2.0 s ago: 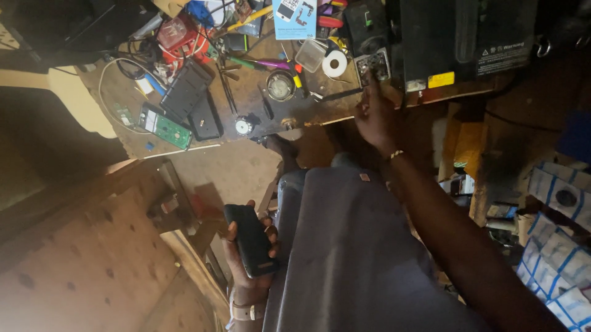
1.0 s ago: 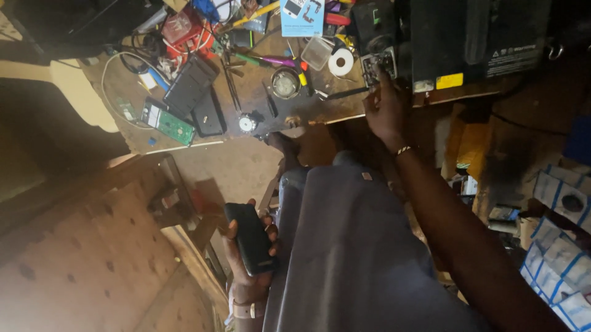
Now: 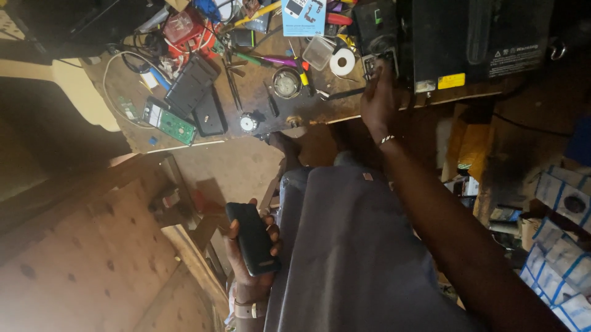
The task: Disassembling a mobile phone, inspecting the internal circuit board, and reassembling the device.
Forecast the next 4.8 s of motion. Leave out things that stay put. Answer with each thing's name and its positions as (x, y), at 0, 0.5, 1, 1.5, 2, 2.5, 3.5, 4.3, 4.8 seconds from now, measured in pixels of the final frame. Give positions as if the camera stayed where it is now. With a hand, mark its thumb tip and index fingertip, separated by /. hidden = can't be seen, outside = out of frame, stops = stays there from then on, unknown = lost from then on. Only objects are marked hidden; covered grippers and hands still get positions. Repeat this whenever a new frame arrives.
right hand: (377, 71)/(375, 61) (380, 97)/(390, 64) (377, 96)/(379, 68) (375, 91)/(372, 65) (376, 91)/(372, 63) (369, 103)/(377, 71) (367, 109)/(379, 75) (378, 107)/(394, 73) (366, 117)/(384, 80)

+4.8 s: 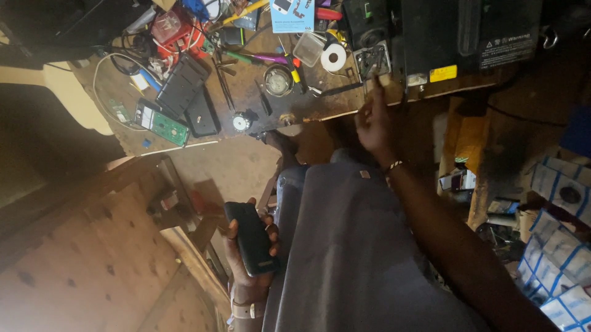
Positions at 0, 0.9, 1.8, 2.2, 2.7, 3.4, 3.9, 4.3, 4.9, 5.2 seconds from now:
gold-edged smartphone: (252, 237) (252, 238) (252, 237) (251, 238) (250, 240) (244, 235) (231, 240) (231, 238) (235, 242) (236, 239)
dark blue phone back cover: (252, 237) (252, 238) (252, 237) (251, 238) (250, 240) (244, 235) (231, 240) (231, 238) (235, 242) (236, 239)
left hand: (235, 223)/(253, 203) (236, 223)/(254, 202) (236, 222)/(254, 203) (234, 224)/(252, 203) (234, 224)/(252, 204) (227, 221)/(247, 200) (212, 227)/(233, 206) (213, 226)/(233, 205) (217, 230)/(236, 207) (218, 227)/(238, 207)
right hand: (359, 113)/(375, 76) (365, 96)/(381, 57) (367, 96)/(385, 59) (365, 96)/(382, 62) (363, 90)/(382, 53) (374, 78)/(376, 62) (371, 84)/(376, 82) (370, 88)/(372, 83) (372, 72)/(372, 75) (372, 73)/(371, 74)

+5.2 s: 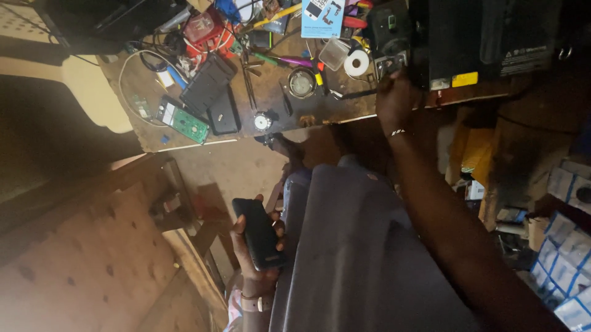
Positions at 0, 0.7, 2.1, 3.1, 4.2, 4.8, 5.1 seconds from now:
tiny metal phone component: hidden (369, 162) (412, 215) (449, 269) (367, 121) hidden hidden
right hand: (390, 80)/(388, 81) (381, 163)/(385, 151) (413, 224)/(416, 211) (457, 276)/(448, 260) (366, 113)/(367, 113) (383, 106)/(381, 104) (388, 102)/(397, 70)

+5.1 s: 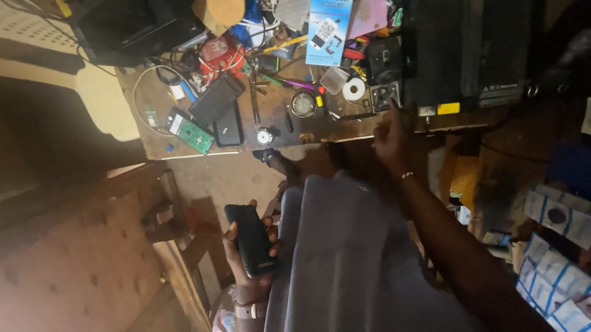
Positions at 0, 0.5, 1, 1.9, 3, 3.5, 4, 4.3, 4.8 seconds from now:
gold-edged smartphone: (251, 240) (253, 241) (252, 242) (253, 235) (260, 216) (262, 215) (264, 218) (281, 220) (287, 220)
left hand: (235, 226)/(253, 206) (237, 226)/(256, 206) (236, 227)/(255, 207) (239, 222)/(250, 207) (280, 215)/(215, 190) (273, 211)/(221, 187) (303, 236)/(232, 189) (315, 245)/(244, 184) (316, 242)/(248, 177)
right hand: (381, 126)/(391, 98) (379, 125)/(383, 94) (383, 121)/(391, 89) (370, 110)/(370, 110) (304, 248)/(287, 246) (302, 249)/(282, 230) (306, 234)/(286, 214) (286, 194)/(274, 178) (292, 192)/(288, 185)

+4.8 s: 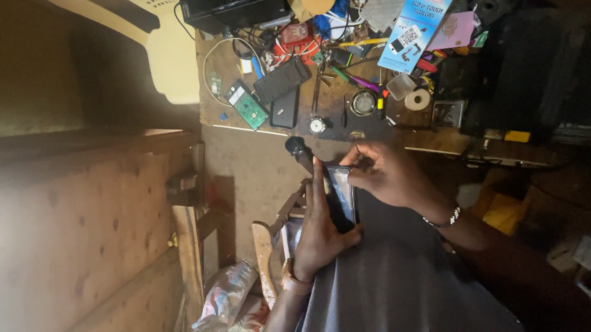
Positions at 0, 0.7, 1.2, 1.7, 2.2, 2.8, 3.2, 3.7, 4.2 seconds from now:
right hand: (348, 176)/(346, 168) (355, 177)/(349, 168) (346, 180)/(340, 162) (349, 174)/(344, 166) (348, 170)/(344, 162) (348, 169)/(337, 155) (342, 202)/(328, 150) (345, 208)/(325, 157) (351, 203)/(331, 159)

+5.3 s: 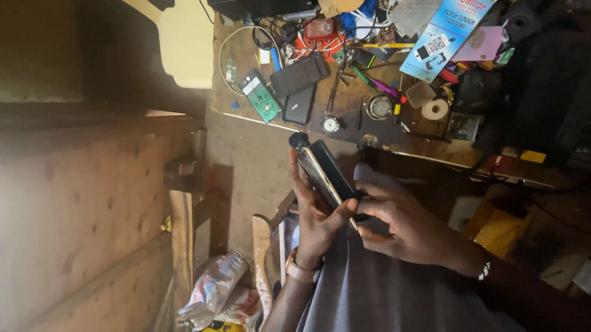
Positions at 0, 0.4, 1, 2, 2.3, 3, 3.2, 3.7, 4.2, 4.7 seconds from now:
gold-edged smartphone: (326, 187) (319, 198) (323, 196) (329, 196) (328, 196) (331, 190) (343, 185) (387, 169) (445, 126) (472, 121)
dark blue phone back cover: (336, 178) (334, 185) (333, 188) (339, 189) (339, 188) (346, 182) (342, 179) (335, 172) (334, 139) (330, 105)
left hand: (353, 201)/(293, 149) (340, 219)/(286, 160) (351, 214)/(286, 159) (353, 216)/(295, 155) (350, 217)/(299, 156) (347, 209)/(295, 156) (326, 196)/(300, 159) (317, 179)/(305, 155) (322, 146)/(315, 135) (321, 110)/(312, 97)
right hand: (355, 231)/(352, 225) (348, 247)/(340, 209) (357, 239)/(339, 217) (363, 235)/(361, 230) (359, 232)/(359, 230) (356, 227)/(354, 217) (344, 214)/(361, 208) (404, 171)/(401, 176) (461, 141)/(463, 128) (487, 127)/(492, 122)

